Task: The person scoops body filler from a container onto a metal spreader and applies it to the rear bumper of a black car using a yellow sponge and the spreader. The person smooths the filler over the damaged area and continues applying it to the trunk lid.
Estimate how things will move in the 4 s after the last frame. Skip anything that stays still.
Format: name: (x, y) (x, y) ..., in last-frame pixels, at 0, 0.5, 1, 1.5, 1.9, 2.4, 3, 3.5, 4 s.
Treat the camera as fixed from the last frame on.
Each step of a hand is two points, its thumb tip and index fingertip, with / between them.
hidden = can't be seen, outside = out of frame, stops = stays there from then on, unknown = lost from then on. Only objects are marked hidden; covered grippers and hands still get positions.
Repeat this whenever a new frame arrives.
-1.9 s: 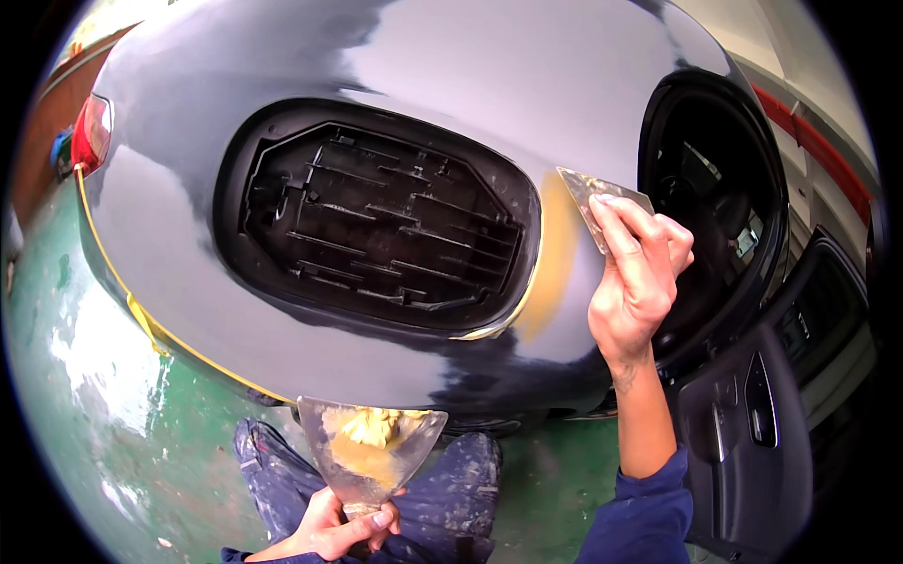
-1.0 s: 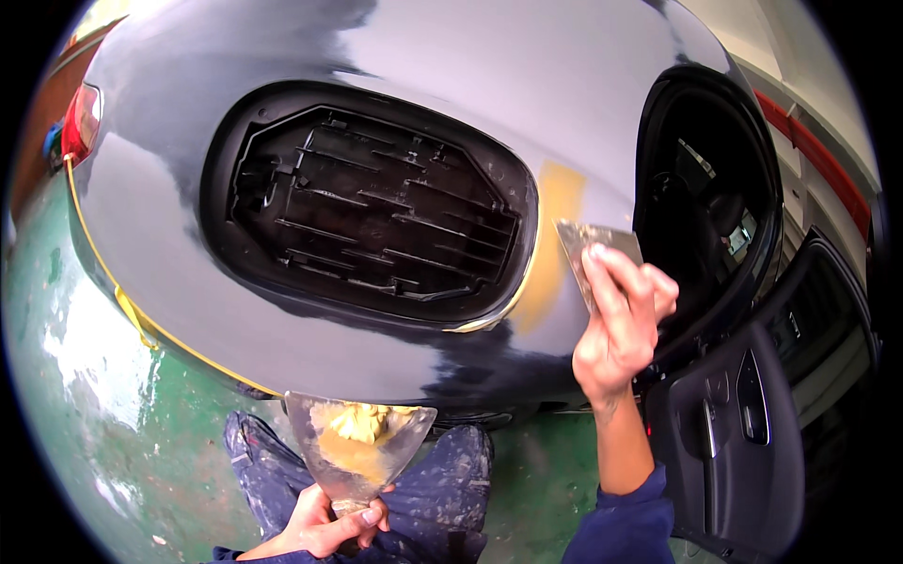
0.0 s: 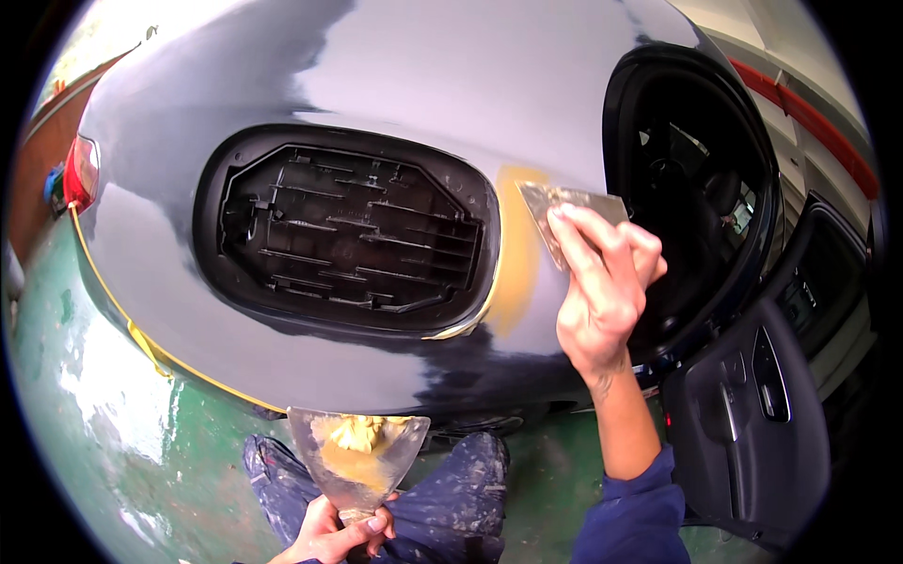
flat metal spreader: (571, 219) (524, 344) (565, 442) (559, 454) (547, 429) (577, 212) (576, 218) (572, 214) (567, 258)
wide putty knife with yellow filler: (357, 458) (356, 460) (419, 431) (469, 431) (431, 416) (355, 456) (347, 452) stops
left hand: (381, 527)/(388, 541) (383, 528)/(389, 540) (447, 516)/(452, 512) (492, 507)/(497, 481) (459, 496)/(457, 496) (384, 519)/(379, 532) (371, 514)/(366, 529) (371, 513)/(368, 525) (369, 511)/(365, 517)
right hand: (573, 266)/(556, 224) (505, 384)/(496, 347) (541, 495)/(554, 462) (532, 492)/(530, 481) (546, 478)/(545, 453) (579, 240)/(570, 210) (584, 241)/(575, 212) (586, 240)/(574, 213) (583, 284)/(569, 258)

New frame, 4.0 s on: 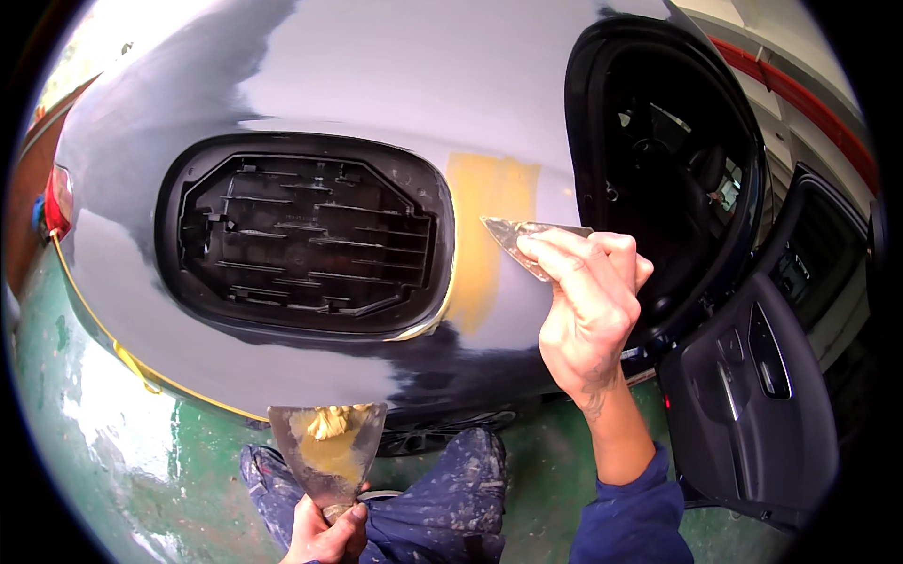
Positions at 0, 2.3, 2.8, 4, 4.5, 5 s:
flat metal spreader: (533, 247) (583, 261) (553, 196) (588, 293) (563, 208) (556, 290)
right hand: (554, 274)/(534, 247) (584, 295)/(576, 263) (561, 228)/(546, 195) (584, 328)/(574, 297) (567, 239)/(552, 209) (554, 322)/(541, 294)

